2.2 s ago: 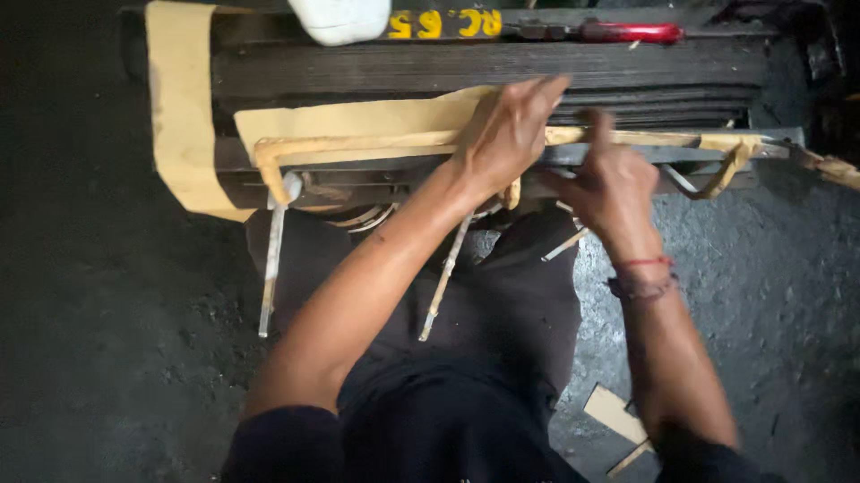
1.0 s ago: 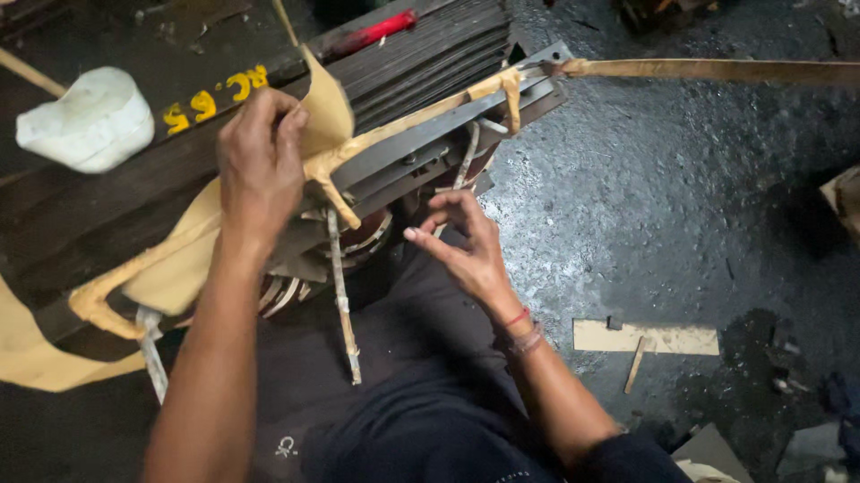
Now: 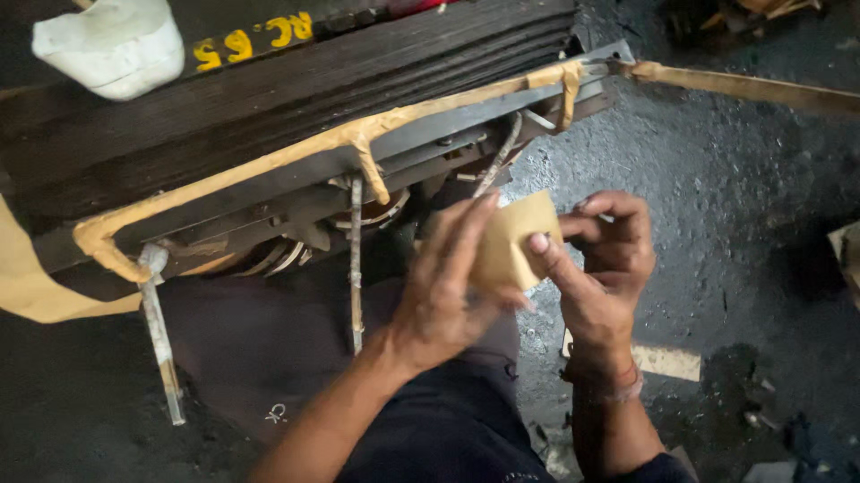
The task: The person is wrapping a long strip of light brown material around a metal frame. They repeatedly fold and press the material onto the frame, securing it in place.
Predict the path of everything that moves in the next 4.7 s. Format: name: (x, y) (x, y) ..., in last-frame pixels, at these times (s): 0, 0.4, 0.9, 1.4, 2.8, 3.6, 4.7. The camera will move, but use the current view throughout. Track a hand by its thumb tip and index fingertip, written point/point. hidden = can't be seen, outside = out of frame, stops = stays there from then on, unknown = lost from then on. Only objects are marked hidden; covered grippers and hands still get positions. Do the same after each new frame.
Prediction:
narrow light brown paper strip: (511, 241) (476, 264) (440, 297) (428, 335) (438, 202) (480, 172) (274, 300)
left hand: (502, 248)/(484, 184) (494, 295)/(522, 235) (448, 238)/(498, 248) (462, 254)/(488, 263) (411, 210)/(432, 223) (420, 257)/(425, 278) (245, 279)/(288, 253)
right hand: (532, 245)/(580, 216) (510, 200)/(539, 155) (482, 192)/(513, 153) (476, 214)/(503, 154) (555, 41)/outside (574, 90)/(612, 33) (177, 57)/(191, 20)

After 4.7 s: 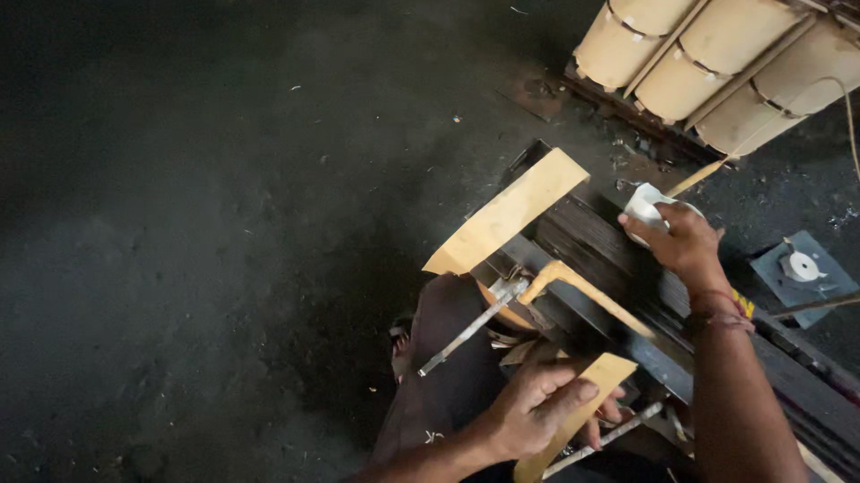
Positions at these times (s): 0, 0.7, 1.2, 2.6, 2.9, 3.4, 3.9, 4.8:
narrow light brown paper strip: (575, 409) (594, 429) outside (704, 447) (713, 442) outside outside (710, 442)
left hand: (593, 386)/(614, 400) (666, 349)/(670, 373) (762, 465)/outside (741, 384)/(721, 375) (767, 366)/(770, 352) (735, 420)/(744, 421) (752, 418)/(743, 394) (751, 417)/(714, 405)
right hand: (621, 222)/(642, 215) (716, 353)/(779, 344) (772, 480)/(781, 469) (703, 461)/(690, 460) (707, 446)/(691, 438) outside (748, 422)/(778, 450) (695, 438)/(681, 436)

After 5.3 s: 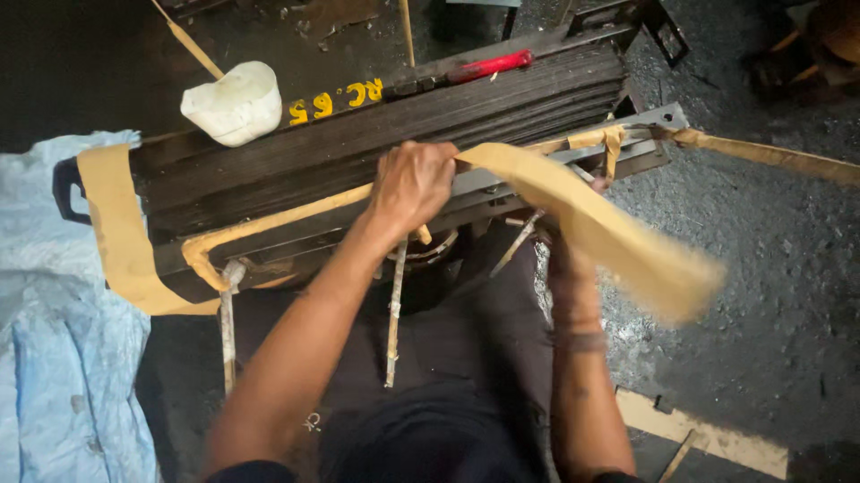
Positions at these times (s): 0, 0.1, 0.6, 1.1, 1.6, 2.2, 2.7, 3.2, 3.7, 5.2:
narrow light brown paper strip: (591, 217) (598, 190) (522, 144) (503, 267) (496, 244) (494, 246) (490, 238) (485, 208) (519, 223) (523, 217)
left hand: (445, 161)/(449, 165) (452, 158)/(447, 164) (459, 141)/(440, 173) (484, 198)/(461, 179) (493, 228)/(502, 234) (521, 278)/(531, 285) (517, 277)/(522, 289) (523, 352)/(521, 352) (449, 174)/(461, 156) (465, 173)/(455, 171)
right hand: (575, 192)/(552, 169) (522, 191)/(517, 168) (473, 198)/(500, 182) (498, 239)/(519, 221) (525, 308)/(521, 318) (544, 330)/(542, 345) (553, 327)/(554, 346) (482, 204)/(482, 227) (529, 183)/(506, 190) (526, 175)/(508, 190)

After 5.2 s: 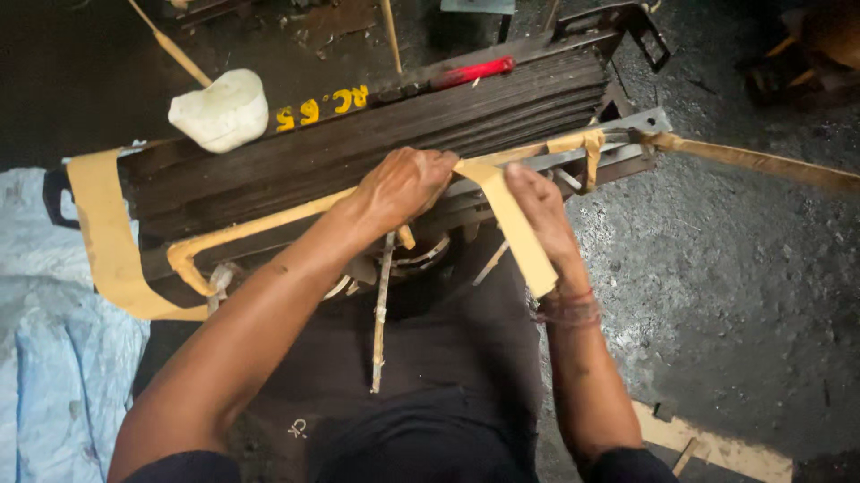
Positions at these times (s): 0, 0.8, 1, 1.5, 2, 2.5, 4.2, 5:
narrow light brown paper strip: (511, 221) (507, 200) (499, 102) (510, 176) (496, 180) (499, 137) (530, 177) (507, 176)
left hand: (452, 178)/(442, 175) (457, 179)/(453, 170) (473, 146)/(455, 178) (476, 174)/(462, 170) (487, 131)/(470, 173) (492, 147)/(475, 179) (535, 170)/(531, 165) (509, 160)/(503, 160)
right hand: (512, 179)/(496, 194) (523, 192)/(547, 196) (499, 198)/(524, 194) (533, 191)/(556, 196) (499, 195)/(517, 198) (515, 186)/(537, 186) (252, 99)/(266, 36) (482, 219)/(512, 188)

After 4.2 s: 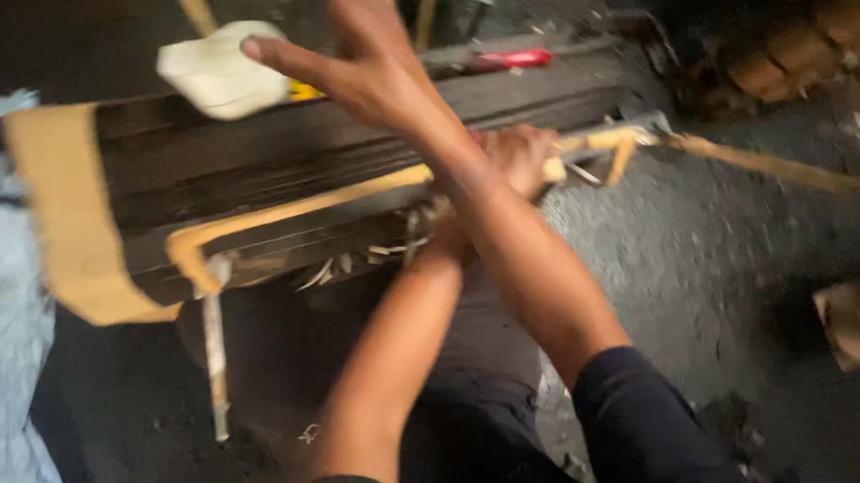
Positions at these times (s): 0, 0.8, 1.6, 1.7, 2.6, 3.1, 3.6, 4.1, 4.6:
narrow light brown paper strip: (551, 169) (535, 167) (530, 162) (534, 158) (540, 148) (491, 156) hidden hidden hidden
wide light brown paper strip: (70, 221) (70, 221) (70, 221) (70, 221) (70, 221) (70, 221) (101, 204) (297, 204) (621, 338)
left hand: (541, 161)/(536, 156) (527, 151)/(516, 150) (506, 173)/(515, 135) (509, 167)/(518, 130) (525, 138)/(508, 152) (449, 131)/(456, 125) (101, 193)/(19, 187) (268, 349)/(251, 319) unknown
right hand: (277, 59)/outside (492, 208)/(519, 178) (530, 158)/(521, 171) (531, 152)/(521, 167) (552, 156)/(527, 144) (540, 134)/(517, 142) (465, 197)/(462, 212) (317, 179)/(277, 153) (646, 321)/(636, 234)

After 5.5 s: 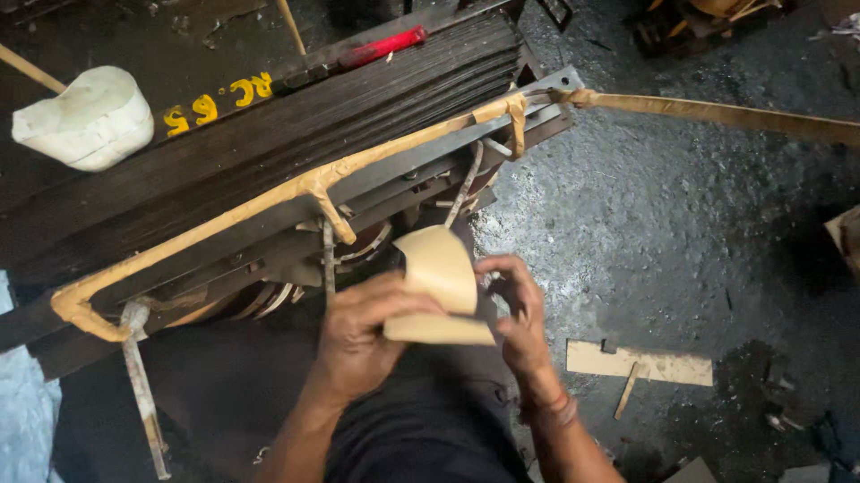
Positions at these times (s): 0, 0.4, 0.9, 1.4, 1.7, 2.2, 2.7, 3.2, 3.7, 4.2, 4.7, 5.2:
wide light brown paper strip: (437, 279) (463, 264) (472, 259) (536, 242) (578, 256) (404, 349) (358, 346) (175, 257) (149, 204) (186, 200) stops
short light brown paper piece: hidden hidden hidden hidden hidden hidden (276, 410) (146, 393) (117, 415) (272, 327) (283, 301) (375, 286)
left hand: (433, 313)/(445, 303) (438, 326)/(439, 312) (462, 274)/(463, 255) (442, 318)/(433, 297) (383, 338)/(381, 330) (374, 350)/(366, 352) (283, 339)/(306, 339) (57, 312)/(73, 312) (50, 383)/(67, 375) (237, 281)/(246, 280) (268, 253)/(262, 251) (346, 268)/(341, 246)
right hand: (480, 312)/(476, 268) (497, 250)/(509, 218) (493, 281)/(504, 226) (610, 192)/(619, 195) (744, 197)/(757, 192) (411, 342)/(413, 330) (347, 314)/(369, 313) (288, 218)/(279, 182) (217, 146)/(209, 94) (251, 265)/(237, 203) (289, 264)/(283, 210) (400, 258)/(413, 231)

